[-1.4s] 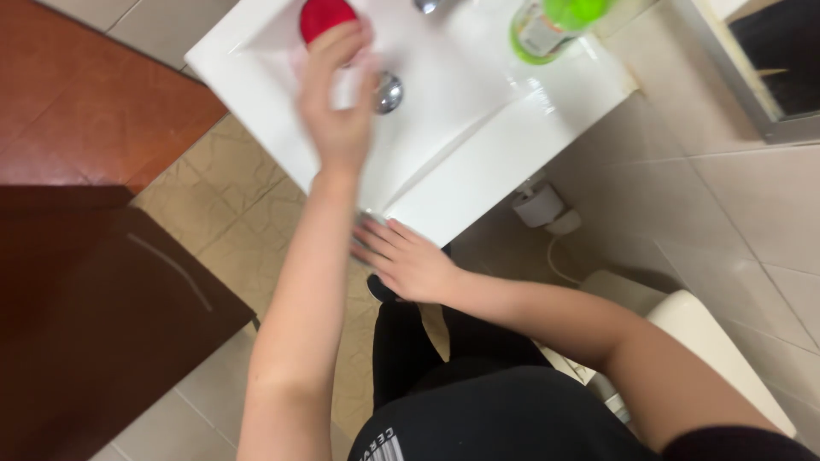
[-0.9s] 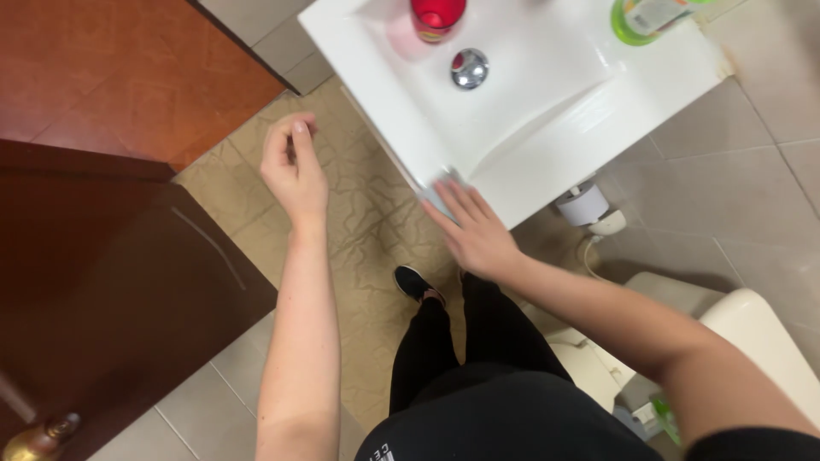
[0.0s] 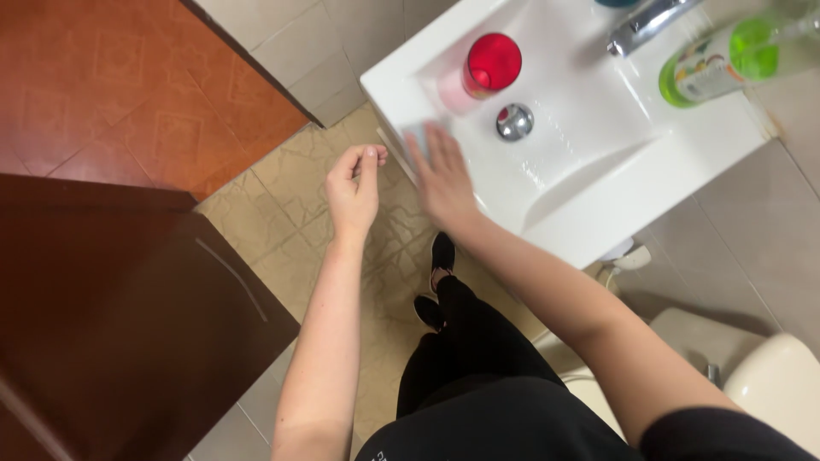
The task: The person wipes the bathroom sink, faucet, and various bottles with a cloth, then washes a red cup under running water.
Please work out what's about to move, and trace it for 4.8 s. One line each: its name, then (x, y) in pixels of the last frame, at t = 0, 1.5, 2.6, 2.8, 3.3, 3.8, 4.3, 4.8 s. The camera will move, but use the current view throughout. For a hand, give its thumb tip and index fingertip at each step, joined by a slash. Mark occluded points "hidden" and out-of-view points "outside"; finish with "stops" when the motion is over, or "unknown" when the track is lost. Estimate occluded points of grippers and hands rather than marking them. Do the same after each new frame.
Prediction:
small gray cloth: (418, 141) (524, 93) (513, 97) stops
teal bottle with pale cap: hidden outside (571, 50) (621, 97) (816, 396) outside stops
left hand: (368, 148)/(384, 151) outside outside outside outside outside outside (717, 263)/(741, 216)
right hand: (416, 173)/(409, 138) (545, 75)/(546, 54) (521, 43)/(557, 63) (567, 82)/(602, 94) (778, 363)/(794, 383) (819, 434)/outside (780, 436)/outside (665, 300)/(677, 294)

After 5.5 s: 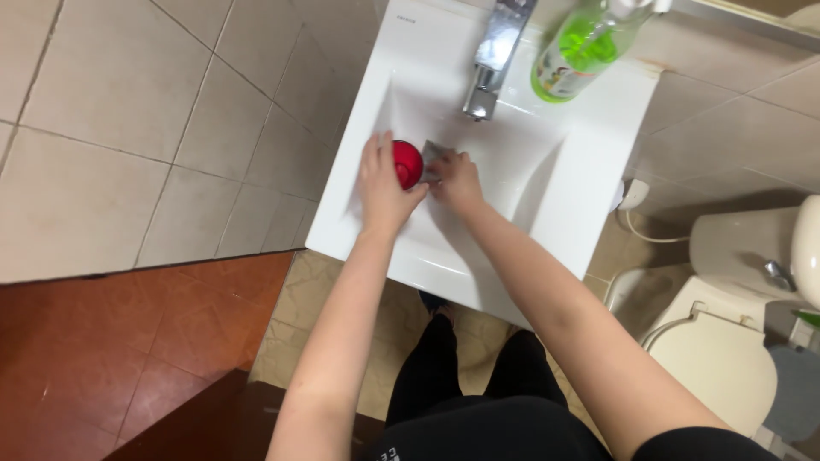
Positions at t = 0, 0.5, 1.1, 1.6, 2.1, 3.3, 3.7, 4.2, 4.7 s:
red translucent cup: (404, 165) (400, 175) (396, 166) (411, 163) (420, 161) (433, 163) (433, 163) (433, 163) (425, 178)
small gray cloth: (434, 159) (403, 80) (393, 37) (434, 49) (487, 65) (517, 3) (522, 48) (521, 81) (389, 154)
left hand: (423, 187)/(388, 132) (417, 191)/(383, 142) (413, 181)/(380, 131) (424, 180)/(401, 131) (443, 177)/(414, 129) (485, 159)/(488, 92) (495, 141)/(490, 90) (452, 165)/(447, 120) (449, 195)/(397, 153)
right hand: (429, 185)/(429, 165) (392, 104)/(392, 86) (380, 69)/(377, 33) (496, 112)/(486, 116) (477, 87)/(469, 54) (538, 8)/outside (514, 58)/(508, 56) (519, 84)/(528, 107) (433, 171)/(409, 152)

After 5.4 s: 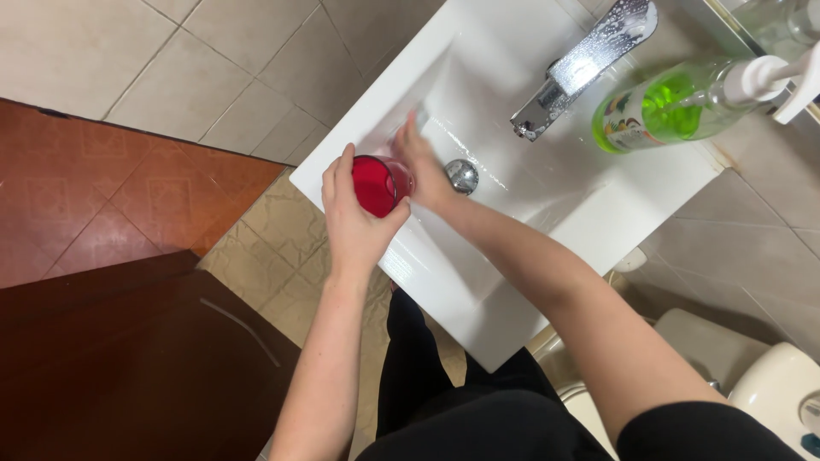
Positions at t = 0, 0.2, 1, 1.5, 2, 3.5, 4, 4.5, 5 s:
red translucent cup: (378, 184) (367, 187) (366, 201) (371, 205) (402, 228) (435, 180) (431, 167) stops
small gray cloth: (416, 120) (445, 76) (506, 142) (436, 211) (510, 172) (571, 219) (629, 188) (658, 159) (646, 107)
green soap pump bottle: (669, 108) (669, 108) (669, 108) (669, 108) (669, 108) (669, 108) (669, 108) (669, 108) (584, 182)
left hand: (406, 208)/(350, 147) (395, 204)/(332, 149) (390, 222)/(334, 163) (396, 224)/(337, 168) (426, 245)/(367, 198) (459, 200)/(422, 154) (453, 187)/(421, 140) (678, 162)/(650, 102) (635, 204)/(600, 161)
right hand: (403, 150)/(406, 111) (428, 127)/(431, 89) (509, 193)/(492, 160) (446, 235)/(429, 200) (517, 209)/(513, 191) (569, 261)/(556, 231) (610, 211)/(617, 193) (635, 196)/(656, 150) (609, 149)/(634, 105)

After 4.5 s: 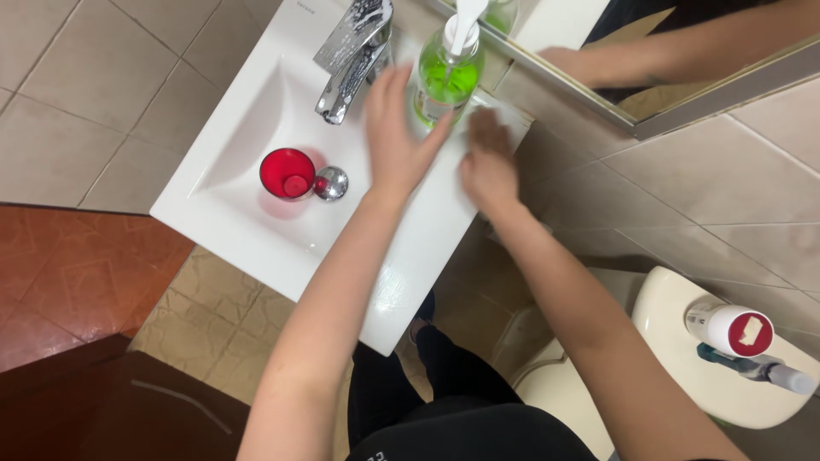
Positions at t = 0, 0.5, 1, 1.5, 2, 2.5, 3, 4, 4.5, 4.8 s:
small gray cloth: (477, 122) (455, 81) (451, 116) (448, 152) (596, 296) (704, 451) (693, 451) (482, 225) (420, 94) (410, 26)
green soap pump bottle: (447, 73) (389, 144) (342, 187) (375, 179) (669, 324) outside outside outside hidden hidden
left hand: (451, 110)/(408, 64) (416, 148)/(364, 116) (324, 176)/(292, 171) (354, 164)/(324, 146) (644, 292)/(627, 254) outside outside (353, 285)/(347, 274) (302, 257)/(302, 248) (331, 235)/(332, 227)
right hand: (471, 158)/(473, 115) (441, 124)/(444, 82) (403, 100)/(399, 61) (444, 166)/(442, 139) (610, 290)/(615, 282) outside/(728, 456) (708, 458)/(711, 451) (466, 217)/(475, 215) (448, 81)/(438, 67) (419, 15)/outside

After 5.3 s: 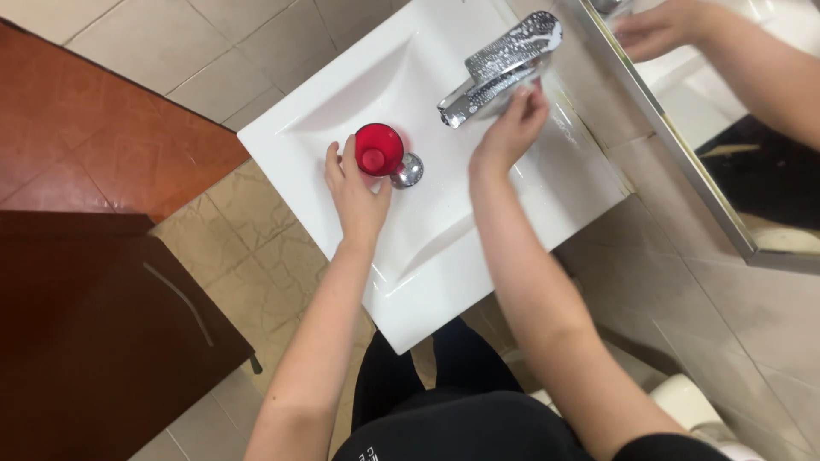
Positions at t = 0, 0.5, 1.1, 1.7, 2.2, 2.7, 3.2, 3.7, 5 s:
red translucent cup: (378, 150) (331, 121) (319, 133) (344, 144) (427, 151) (439, 148) stops
small gray cloth: (515, 95) hidden hidden (421, 193) (427, 195) stops
left hand: (383, 179)/(352, 139) (345, 154)/(333, 148) (336, 161)/(323, 159) (357, 171)/(341, 170) (423, 141)/(404, 165) (437, 137)/(416, 161) (435, 141)/(417, 163) (435, 142)/(421, 162) (442, 144)/(411, 168)
right hand: (525, 92)/(525, 88) (370, 139)/(367, 141) (369, 130)/(371, 137) (437, 193)/(440, 196) (467, 65)/(478, 52) (477, 36)/(499, 49) (478, 44)/(485, 50) (484, 40)/(490, 48) (475, 31)/(467, 56)

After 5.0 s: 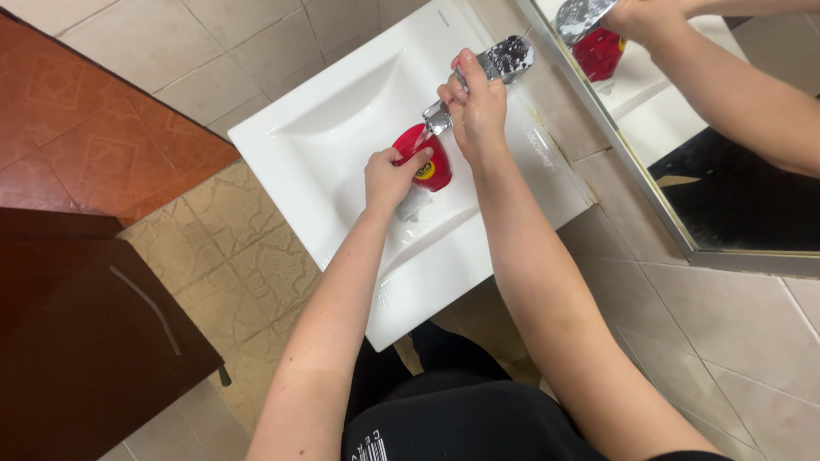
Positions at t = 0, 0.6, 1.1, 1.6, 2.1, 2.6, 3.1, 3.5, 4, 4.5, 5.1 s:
red translucent cup: (424, 159) (422, 156) (419, 152) (412, 155) (411, 153) (411, 146) (418, 150) (412, 152) (400, 132) (414, 152) (419, 149)
left hand: (429, 153)/(400, 174) (427, 149)/(400, 169) (400, 122)/(407, 146) (395, 131)/(387, 128) (387, 123)/(403, 129) (389, 116)/(399, 121) (400, 120)/(408, 129) (396, 130)/(404, 147) (389, 105)/(381, 117) (407, 122)/(406, 128) (399, 154)/(415, 158)
right hand: (463, 52)/(455, 74) (475, 52)/(452, 73) (415, 131)/(419, 137) (406, 127)/(414, 132) (404, 124)/(398, 129) (391, 133)/(394, 146) (407, 124)/(409, 132) (409, 163)/(406, 158) (408, 116)/(404, 116) (411, 123)/(408, 130) (409, 167)/(431, 144)

